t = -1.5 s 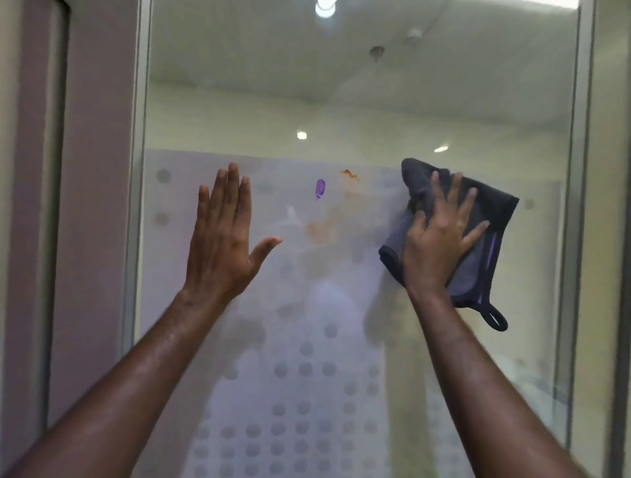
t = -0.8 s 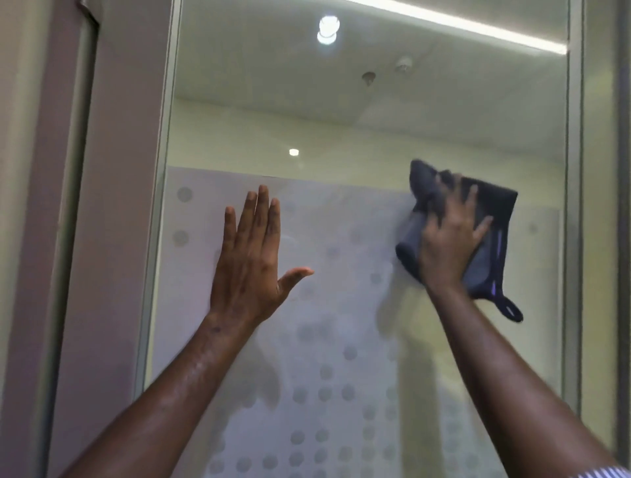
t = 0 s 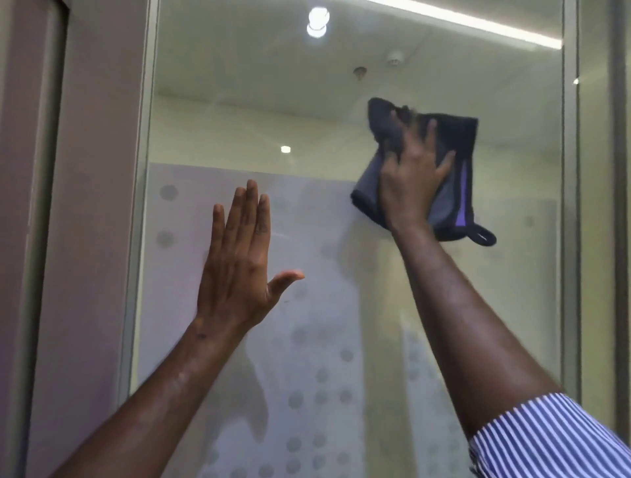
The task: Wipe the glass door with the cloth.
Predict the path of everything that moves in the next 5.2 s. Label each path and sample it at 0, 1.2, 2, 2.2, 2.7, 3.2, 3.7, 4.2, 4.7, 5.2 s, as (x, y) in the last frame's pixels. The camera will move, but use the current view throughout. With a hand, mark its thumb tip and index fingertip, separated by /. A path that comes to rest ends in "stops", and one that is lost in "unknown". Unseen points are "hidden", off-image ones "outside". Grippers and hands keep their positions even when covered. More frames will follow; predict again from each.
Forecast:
dark grey cleaning cloth: (422, 172) (516, 269) (397, 292) (347, 242) (421, 185) (404, 193) (458, 213) (455, 185) (330, 195) (510, 267)
left hand: (305, 265)/(264, 197) (263, 248)/(253, 196) (237, 272)/(215, 227) (250, 285)/(219, 230) (254, 280)/(217, 228) (263, 282)/(227, 224) (276, 280)/(236, 222) (276, 287)/(234, 222) (275, 291)/(233, 223) (264, 293)/(233, 228)
right hand: (386, 149)/(397, 110) (499, 233)/(519, 213) (362, 289)/(355, 246) (305, 243)/(299, 192) (384, 168)/(392, 126) (357, 184)/(370, 137) (422, 188)/(441, 149) (419, 173)/(433, 129) (302, 212)/(279, 174) (485, 233)/(507, 206)

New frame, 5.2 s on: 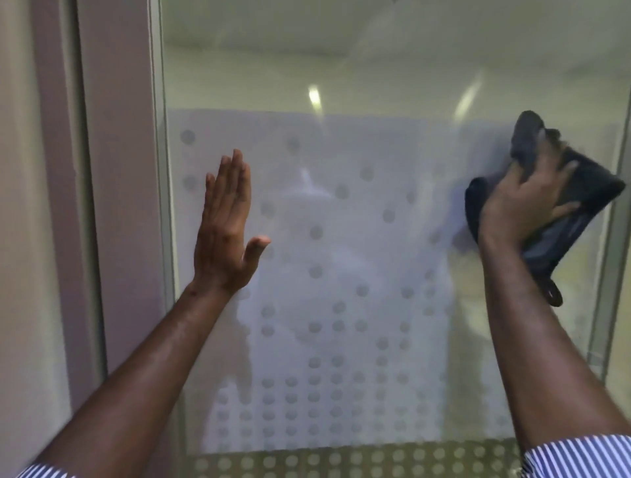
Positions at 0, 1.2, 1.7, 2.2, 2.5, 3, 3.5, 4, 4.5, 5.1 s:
dark grey cleaning cloth: (542, 202) (477, 280) (305, 358) (313, 428) (295, 421) (323, 441) (322, 470) (346, 404) (363, 359) (387, 422)
left hand: (273, 225)/(247, 168) (272, 227)/(246, 171) (276, 298)/(276, 255) (292, 331)/(286, 335) (282, 335)/(274, 344) (279, 403)/(311, 398) (308, 412)/(320, 413) (299, 389)/(300, 374) (292, 337)/(299, 317) (289, 338)/(321, 325)
right hand: (516, 165)/(546, 133) (434, 263)/(459, 219) (289, 333)/(286, 287) (363, 367)/(320, 388) (353, 394)/(347, 372) (360, 367)/(357, 359) (374, 453)/(352, 453) (401, 387)/(395, 376) (443, 363)/(431, 329) (476, 365)/(465, 376)

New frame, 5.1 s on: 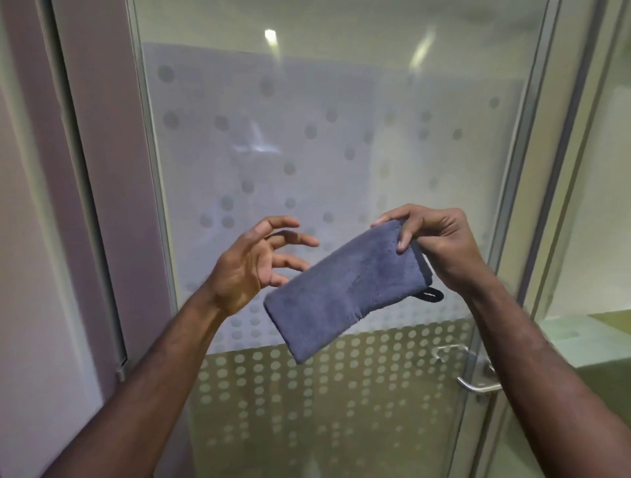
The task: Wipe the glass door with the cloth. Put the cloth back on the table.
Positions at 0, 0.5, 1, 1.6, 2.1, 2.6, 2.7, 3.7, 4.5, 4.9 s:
dark grey cleaning cloth: (350, 288) (386, 352) (535, 358) outside outside outside outside outside outside outside
left hand: (284, 231)/(302, 230) (401, 323)/(401, 308) (547, 309)/(541, 296) outside outside outside outside outside outside outside
right hand: (407, 249)/(399, 249) (393, 274)/(393, 261) (591, 285)/(529, 307) outside outside outside outside outside outside outside

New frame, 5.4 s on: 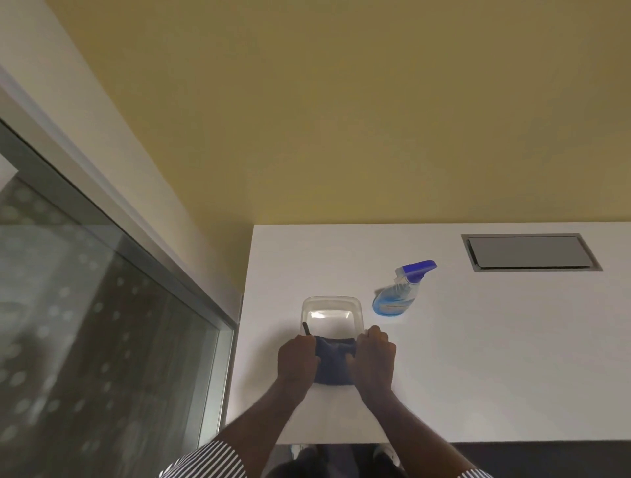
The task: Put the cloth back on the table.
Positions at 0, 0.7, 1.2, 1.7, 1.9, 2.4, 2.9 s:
spray bottle with blue nozzle: (400, 292) (400, 292) (402, 289) (406, 281) (395, 270) (338, 282) (330, 298)
left hand: (320, 350)/(312, 343) (349, 338)/(337, 317) (411, 315)/(401, 288) (410, 286)/(403, 271) (403, 277)/(393, 263) (346, 286)/(339, 272) (337, 306)/(327, 288)
right hand: (344, 358)/(359, 357) (396, 310)/(422, 295) (406, 279)/(415, 251) (403, 263)/(408, 252) (396, 245)/(399, 234) (337, 262)/(340, 248) (328, 285)/(328, 273)

